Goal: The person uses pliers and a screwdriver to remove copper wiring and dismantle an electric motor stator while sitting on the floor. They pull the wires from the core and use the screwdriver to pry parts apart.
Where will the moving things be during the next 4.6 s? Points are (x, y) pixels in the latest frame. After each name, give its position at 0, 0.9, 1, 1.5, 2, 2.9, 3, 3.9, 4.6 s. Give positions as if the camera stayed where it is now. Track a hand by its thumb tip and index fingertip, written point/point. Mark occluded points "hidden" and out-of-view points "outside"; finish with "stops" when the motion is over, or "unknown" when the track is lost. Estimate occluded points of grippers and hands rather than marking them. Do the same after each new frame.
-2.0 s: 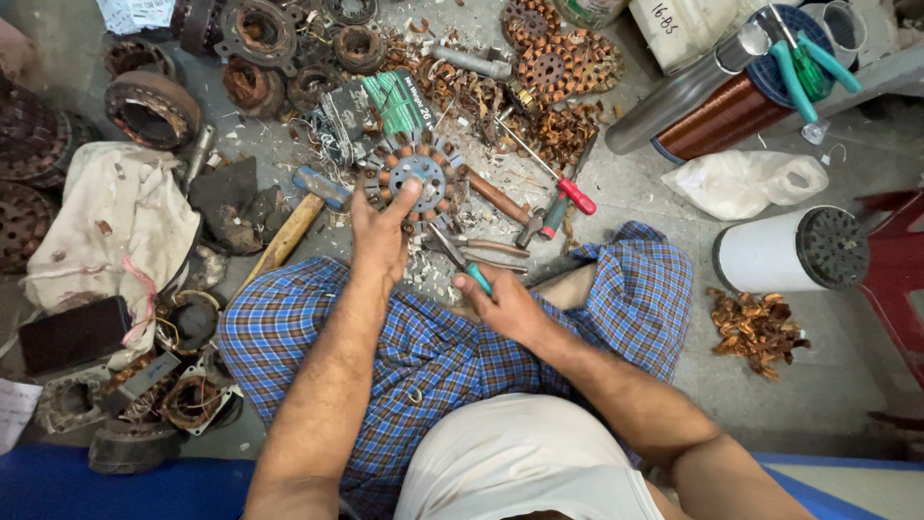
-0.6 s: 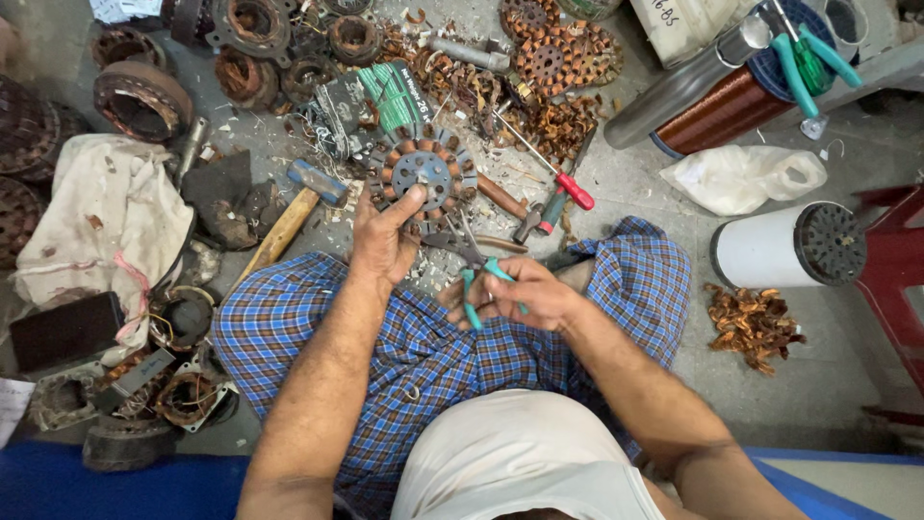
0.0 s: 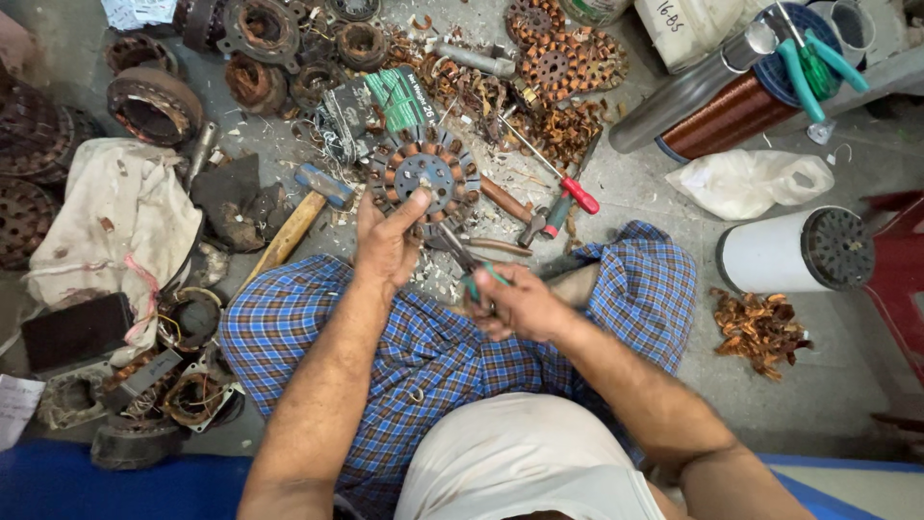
round motor stator with copper windings: (424, 181) (417, 184) (418, 185) (419, 189) (424, 195) (421, 182) (405, 188) (412, 192) (418, 211)
long-nose pliers with teal handles: (469, 261) (477, 270) (477, 269) (471, 267) (471, 272) (504, 222) (500, 221) (476, 259) (455, 284)
left hand: (425, 195)/(404, 161) (416, 190)/(402, 162) (416, 193)/(396, 167) (418, 193)/(383, 162) (425, 198)/(409, 172) (394, 208)/(407, 170) (382, 194)/(391, 171) (412, 193)/(395, 169) (426, 210)/(396, 187)
right hand: (476, 271)/(479, 306) (500, 269)/(478, 299) (499, 267)/(480, 300) (470, 289)/(482, 308) (482, 286)/(473, 311) (506, 241)/(509, 221) (500, 247)/(503, 225) (476, 267)/(478, 301) (466, 302)/(466, 280)

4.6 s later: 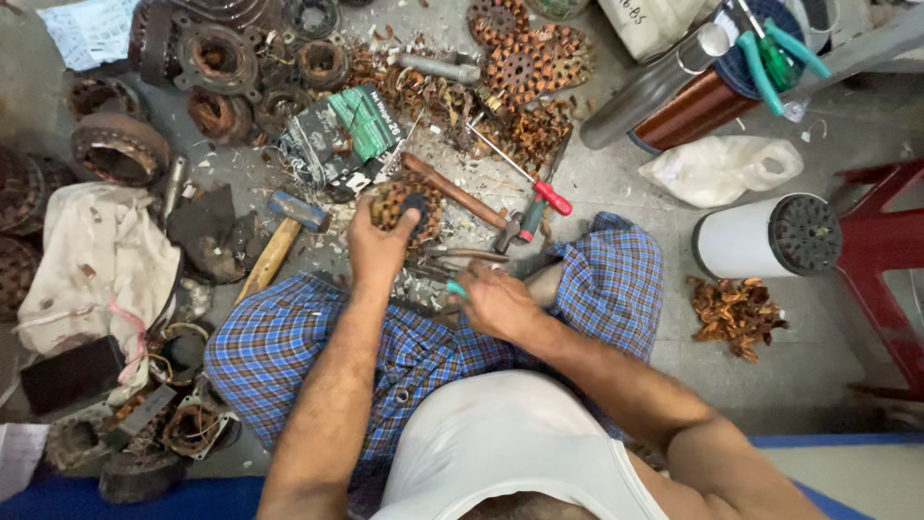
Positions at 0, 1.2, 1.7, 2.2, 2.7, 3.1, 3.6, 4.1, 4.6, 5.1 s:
round motor stator with copper windings: (404, 211) (397, 200) (403, 197) (411, 209) (397, 198) (395, 192) (391, 195) (410, 197) (417, 200) (404, 217)
long-nose pliers with teal handles: (446, 282) (479, 249) (464, 260) (455, 267) (564, 185) (553, 184) (474, 247) (463, 268) (464, 269) (549, 203)
left hand: (411, 210)/(380, 189) (389, 198)/(352, 198) (402, 201)/(362, 187) (422, 207)/(392, 185) (399, 204)/(375, 184) (396, 203)/(381, 176) (393, 201)/(362, 194) (404, 205)/(399, 183) (419, 211)/(403, 185) (413, 220)/(375, 198)
right hand: (457, 299)/(456, 277) (484, 268)/(493, 270) (468, 266)/(468, 285) (459, 283)/(466, 292) (566, 200)/(573, 191) (546, 208)/(553, 212) (478, 264)/(487, 271) (479, 270)/(472, 290) (461, 281)/(459, 302) (549, 224)/(549, 210)

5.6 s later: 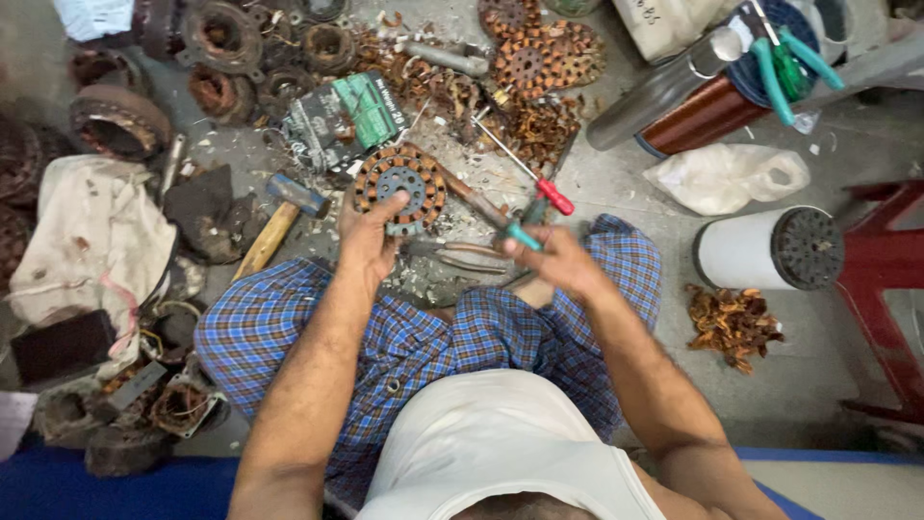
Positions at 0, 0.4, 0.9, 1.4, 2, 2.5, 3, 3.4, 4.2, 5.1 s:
round motor stator with copper windings: (399, 189) (402, 191) (417, 197) (417, 203) (400, 204) (394, 188) (404, 189) (414, 197) (421, 204) (404, 188)
long-nose pliers with teal handles: (508, 227) (480, 243) (473, 254) (468, 262) (580, 158) (478, 248) (482, 245) (476, 267) (451, 269) (501, 229)
left hand: (404, 198)/(366, 173) (409, 199)/(371, 175) (422, 210)/(399, 176) (428, 210)/(398, 180) (405, 207)/(362, 187) (402, 194)/(376, 170) (411, 199)/(373, 170) (417, 201)/(393, 169) (432, 220)/(405, 199) (412, 198)/(381, 183)
right hand: (508, 249)/(509, 249) (481, 262)/(491, 268) (475, 271)/(476, 285) (463, 283)/(479, 280) (587, 194)/(593, 177) (483, 267)/(486, 269) (485, 266)/(493, 268) (489, 268)/(486, 296) (457, 286)/(471, 274) (503, 251)/(501, 251)

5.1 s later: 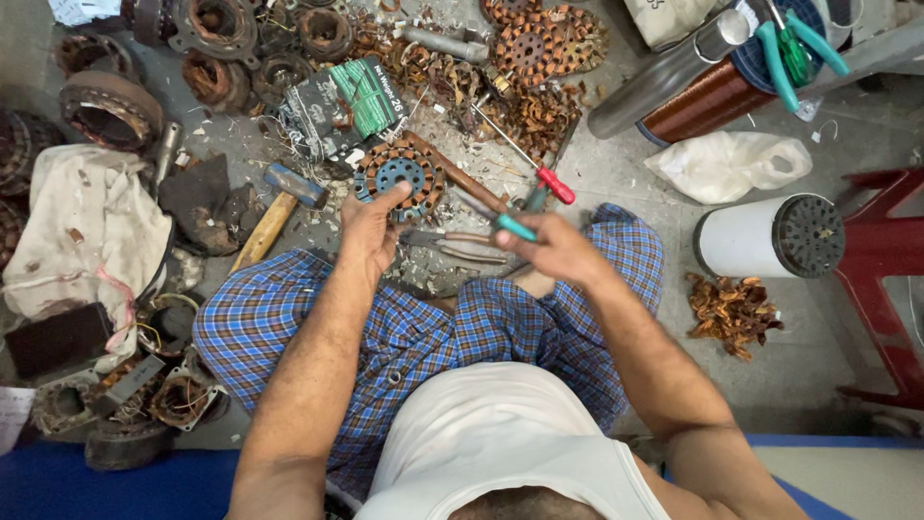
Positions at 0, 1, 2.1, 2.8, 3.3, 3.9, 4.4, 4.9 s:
round motor stator with copper windings: (400, 179) (413, 188) (387, 178) (408, 185) (420, 193) (392, 184) (398, 181) (411, 184)
long-nose pliers with teal handles: (500, 220) (473, 238) (481, 237) (470, 258) (452, 269) (551, 175) (480, 239) (465, 250)
left hand: (408, 189)/(376, 174) (420, 194)/(401, 175) (396, 183)/(356, 182) (411, 191)/(400, 166) (424, 203)/(395, 180) (401, 188)/(358, 176) (405, 187)/(374, 171) (416, 191)/(389, 173)
right hand: (501, 242)/(500, 242) (471, 249)/(472, 272) (484, 259)/(484, 250) (489, 253)/(475, 279) (467, 287)/(468, 270) (548, 195)/(551, 184) (483, 258)/(489, 261) (479, 257)/(466, 279)

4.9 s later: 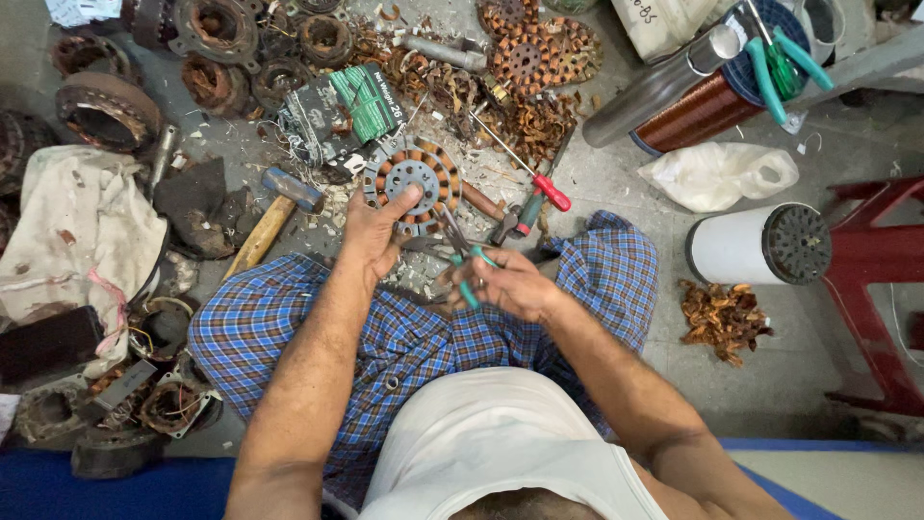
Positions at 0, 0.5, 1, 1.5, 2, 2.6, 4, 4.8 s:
round motor stator with copper windings: (411, 186) (399, 196) (386, 187) (403, 185) (415, 187) (397, 191) (416, 191) (401, 180)
long-nose pliers with teal handles: (465, 251) (523, 214) (511, 209) (475, 239) (469, 250) (562, 154) (472, 263) (579, 147)
left hand: (416, 193)/(389, 176) (407, 193)/(377, 177) (395, 189)/(352, 187) (413, 192)/(376, 179) (422, 197)/(388, 176) (401, 194)/(378, 180) (419, 197)/(402, 175) (400, 185)/(382, 181)
right hand: (478, 258)/(466, 281) (530, 231)/(530, 222) (513, 229)/(512, 229) (477, 253)/(486, 265) (464, 265)/(474, 278) (557, 179)/(562, 165) (488, 257)/(480, 285) (580, 175)/(588, 157)

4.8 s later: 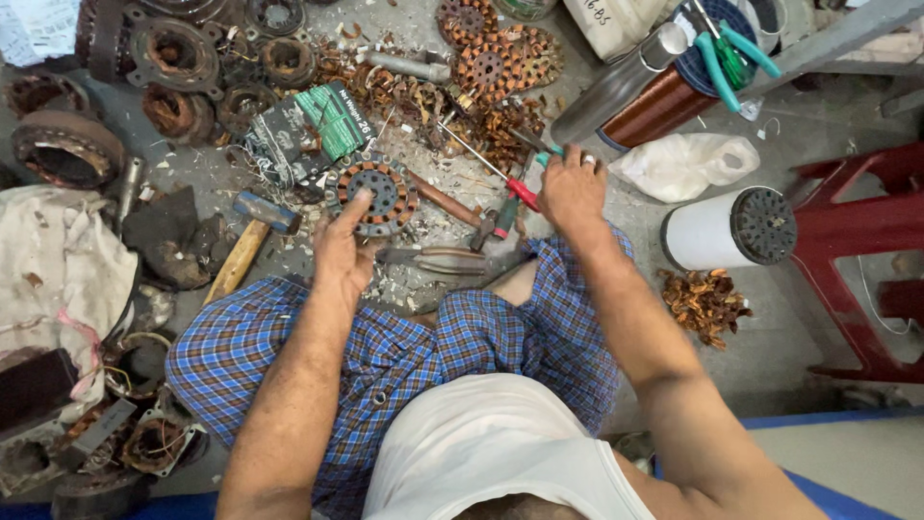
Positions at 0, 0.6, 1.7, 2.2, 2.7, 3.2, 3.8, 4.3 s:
long-nose pliers with teal handles: (543, 152) (454, 251) (536, 162) (469, 243) (449, 257) (453, 261) (437, 259) (524, 158)
left hand: (369, 201)/(353, 198) (381, 207)/(342, 201) (370, 197)/(351, 198) (370, 202)/(344, 192) (382, 203)/(354, 191) (380, 206)/(353, 193) (388, 206)/(367, 191) (375, 215)/(352, 200)
right hand: (547, 179)/(552, 161) (456, 270)/(463, 271) (539, 187)/(542, 171) (470, 265)/(475, 267) (453, 275)/(462, 282) (451, 281)/(461, 282) (444, 272)/(435, 281) (520, 189)/(525, 187)

